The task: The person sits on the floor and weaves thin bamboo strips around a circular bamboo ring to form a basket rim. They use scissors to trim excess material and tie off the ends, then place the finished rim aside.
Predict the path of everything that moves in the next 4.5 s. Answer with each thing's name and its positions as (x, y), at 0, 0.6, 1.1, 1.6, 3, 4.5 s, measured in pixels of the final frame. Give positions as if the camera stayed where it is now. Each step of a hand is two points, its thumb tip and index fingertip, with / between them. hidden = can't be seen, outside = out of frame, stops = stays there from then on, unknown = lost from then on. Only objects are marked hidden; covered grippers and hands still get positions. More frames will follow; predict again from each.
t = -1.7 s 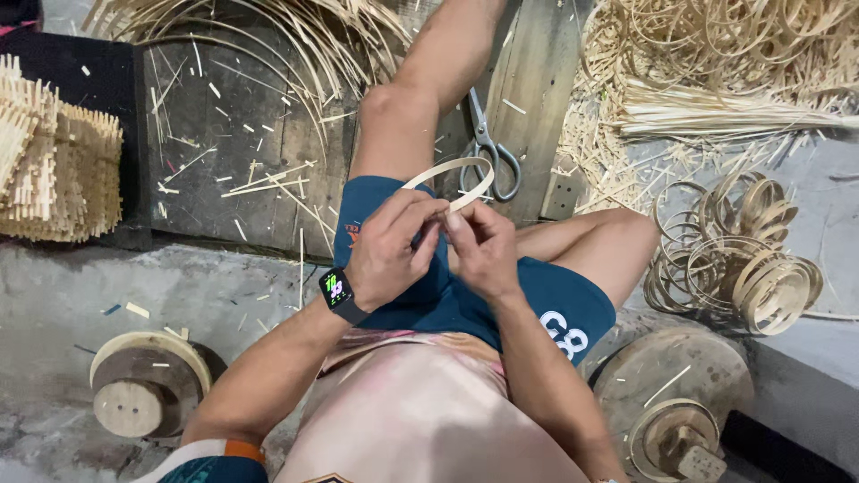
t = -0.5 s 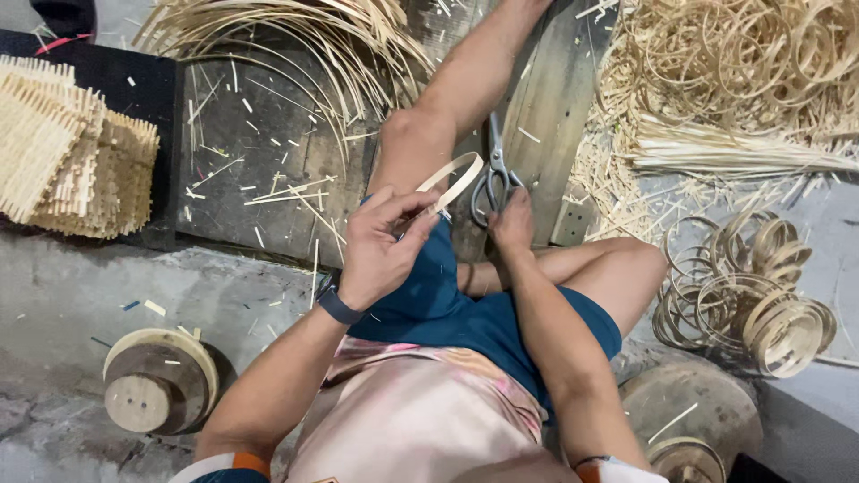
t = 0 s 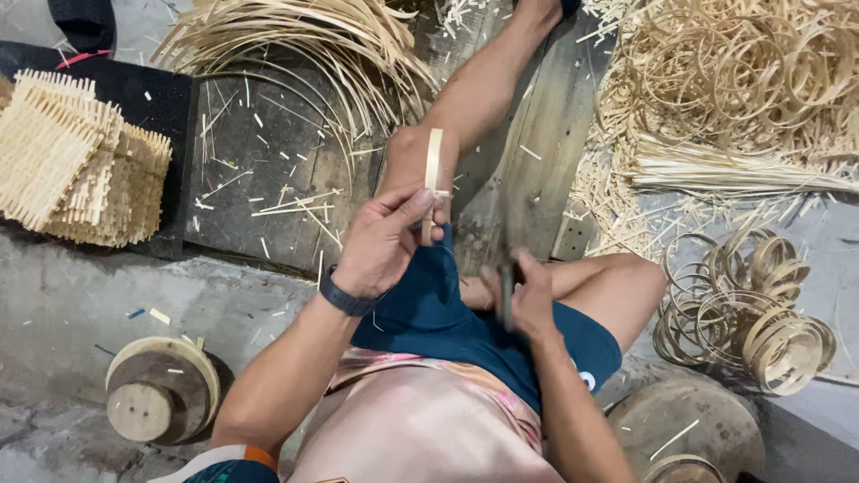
metal scissors: (506, 262) (489, 270) (531, 234) (537, 193) stops
bamboo strip ring: (432, 185) (459, 185) (462, 198) (475, 255) (487, 265) hidden
left hand: (425, 202)/(434, 189) (444, 218)/(451, 207) (429, 205)/(442, 197) (458, 205)/(470, 208) (490, 200)/(478, 225) (355, 150)/(350, 143)
right hand: (484, 271)/(501, 270) (474, 290)/(500, 287) (506, 234)/(526, 240) (514, 243)/(530, 215) (535, 217)/(528, 250) (513, 259)/(508, 257)

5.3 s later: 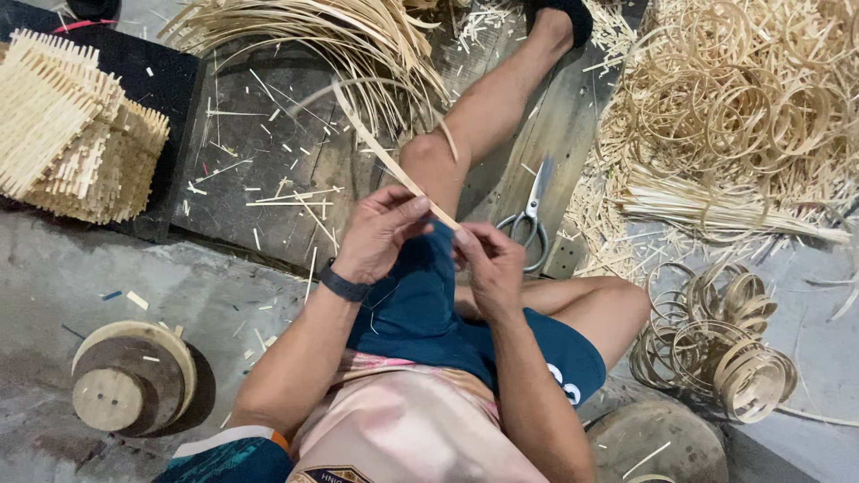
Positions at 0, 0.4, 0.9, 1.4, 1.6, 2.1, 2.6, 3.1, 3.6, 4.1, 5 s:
bamboo strip ring: (396, 168) (412, 246) (425, 215) (417, 221) (417, 224) (443, 220) (434, 205) (423, 192) (452, 195) (478, 135) (489, 209)
left hand: (410, 192)/(412, 188) (305, 111)/(324, 112) (399, 202)/(400, 206) (430, 215)/(420, 227) (432, 217)/(428, 224) (439, 221)/(422, 238) (396, 208)/(397, 216) (371, 184)/(388, 203) (403, 180)/(418, 197) (429, 132)/(441, 138) (456, 213)/(466, 217)
right hand: (460, 237)/(456, 234) (558, 268)/(557, 267) (470, 218)/(458, 203) (462, 234)/(435, 220) (459, 228)/(450, 215) (459, 236)/(449, 217) (551, 210)/(564, 196) (616, 227)/(616, 226) (625, 233)/(626, 228) (579, 224)/(589, 211) (759, 246)/(744, 255)

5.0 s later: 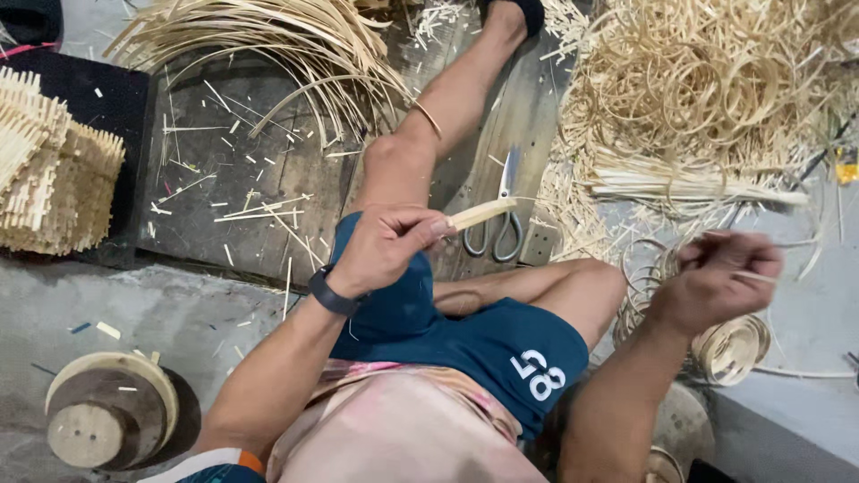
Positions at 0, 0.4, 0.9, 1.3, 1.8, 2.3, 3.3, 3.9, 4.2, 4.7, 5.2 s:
bamboo strip ring: (472, 217) (469, 195) (492, 200) (502, 238) (494, 232) (493, 235) (507, 195) (511, 216) (476, 190) (516, 202) (513, 212)
thin bamboo binding strip: (745, 275) (679, 271) (661, 276) (585, 263) (572, 268) (553, 275) (536, 249) (571, 242) (724, 295) (521, 236) (508, 248)
left hand: (439, 225)/(449, 227) (465, 236)/(466, 231) (487, 269)/(488, 254) (489, 283)/(489, 275) (483, 261)/(486, 261) (489, 269)/(489, 264) (498, 235)/(512, 219) (482, 227)/(488, 225) (428, 180)/(441, 186) (481, 224)/(492, 228) (488, 235)/(491, 233)
right hand: (746, 233)/(733, 243) outside/(844, 306) outside outside (811, 243)/(824, 253) (564, 263)/(553, 249) (507, 239)/(503, 243) (552, 251)/(539, 254) (779, 299)/(708, 272) (528, 250)/(529, 246) (516, 258)/(517, 258)

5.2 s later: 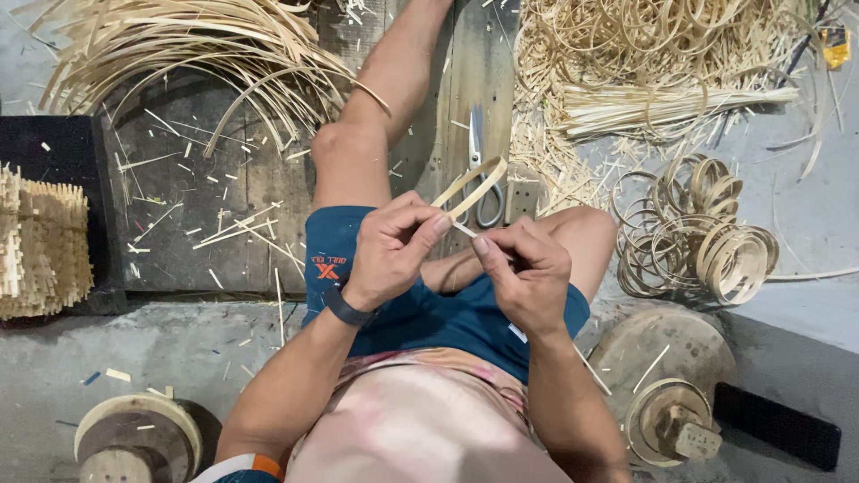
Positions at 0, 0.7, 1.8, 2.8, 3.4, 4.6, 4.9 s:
bamboo strip ring: (466, 195) (451, 203) (496, 216) (501, 179) (531, 206) (498, 159) (479, 171)
thin bamboo binding strip: (470, 232) (485, 236) hidden (509, 177) (513, 195) (490, 162) (501, 195)
left hand: (445, 224)/(449, 221) (453, 234)/(459, 225) (457, 231)/(467, 233) (487, 197)/(491, 189) (493, 212)/(498, 221) (464, 172)/(474, 160) (437, 135)/(446, 122)
right hand: (480, 240)/(481, 241) (497, 220)/(502, 204) (491, 177)/(479, 176) (515, 208)/(519, 197) (508, 156)/(505, 165) (501, 201)/(510, 186) (490, 240)/(492, 229)

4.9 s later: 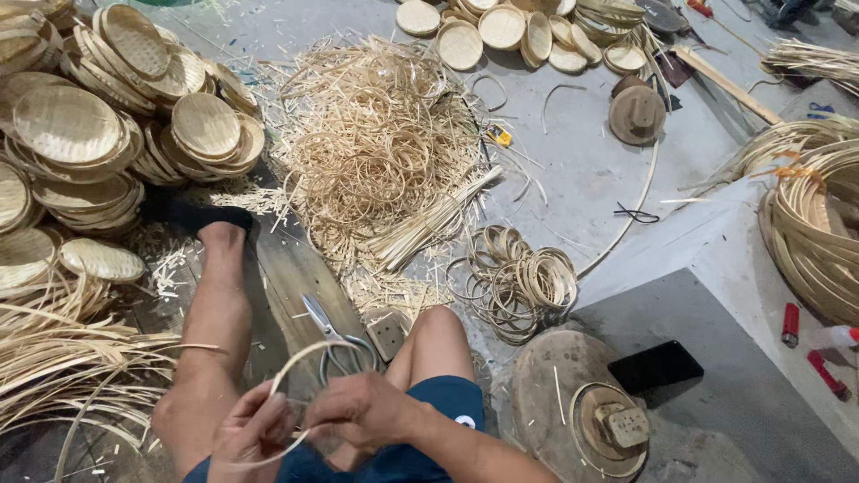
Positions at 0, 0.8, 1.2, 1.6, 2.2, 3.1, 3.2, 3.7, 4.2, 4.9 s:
bamboo strip ring: (302, 398) (333, 441) (353, 435) (359, 415) (278, 416) (309, 446) (309, 453) (303, 465) (233, 430) (213, 443)
thin bamboo binding strip: (302, 404) (322, 405) (302, 386) (280, 366) (273, 351) (203, 443) (185, 450) outside outside outside
left hand: (267, 398)/(270, 383) (295, 417)/(304, 411) (315, 418)/(317, 415) (322, 402)/(323, 397) (308, 397)/(321, 402) (292, 410)/(306, 414) (290, 413)/(303, 421) (271, 423)/(271, 439) (215, 461)/(199, 447) (236, 478)/(230, 462)
right hand: (317, 442)/(313, 433) (311, 399)/(313, 397) (350, 320)/(347, 326) (313, 389)/(311, 389) (320, 396)/(318, 402) (313, 401)/(311, 396) (313, 403)/(308, 400) (291, 432)/(290, 423) (235, 448)/(252, 466) outside

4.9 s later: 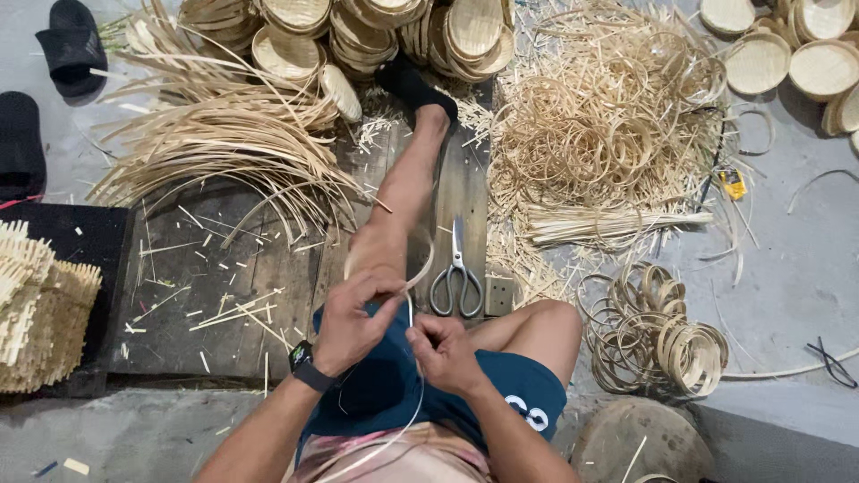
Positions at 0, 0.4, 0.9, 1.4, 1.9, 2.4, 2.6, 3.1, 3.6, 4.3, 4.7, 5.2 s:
bamboo strip ring: (396, 266) (400, 251) (411, 277) (431, 351) (443, 383) (421, 380) (415, 348) (428, 288) (418, 280) hidden hidden hidden
thin bamboo binding strip: (413, 402) (482, 372) (377, 335) (432, 321) (399, 326) (389, 319) (433, 376) (441, 366) (450, 352) (468, 369) (489, 371) (487, 380)
left hand: (395, 301)/(400, 287) (403, 306)/(418, 295) (395, 275)/(394, 265) (410, 283)/(420, 295) (415, 268)/(413, 311) (407, 272)/(406, 312) (412, 266)/(417, 281) (404, 232)/(388, 256) (380, 238)/(386, 248) (293, 307)/(300, 308) (271, 241)/(280, 252) (287, 169)/(304, 182)
right hand: (406, 334)/(425, 352) (456, 301)/(458, 322) (487, 259)/(482, 261) (436, 309)/(433, 291) (420, 335)/(429, 322) (416, 331)/(422, 316) (427, 293)/(431, 285) (479, 260)/(458, 274) (467, 283)/(456, 283) (517, 290)/(504, 295) (539, 305)/(530, 307) (579, 348)/(565, 348)

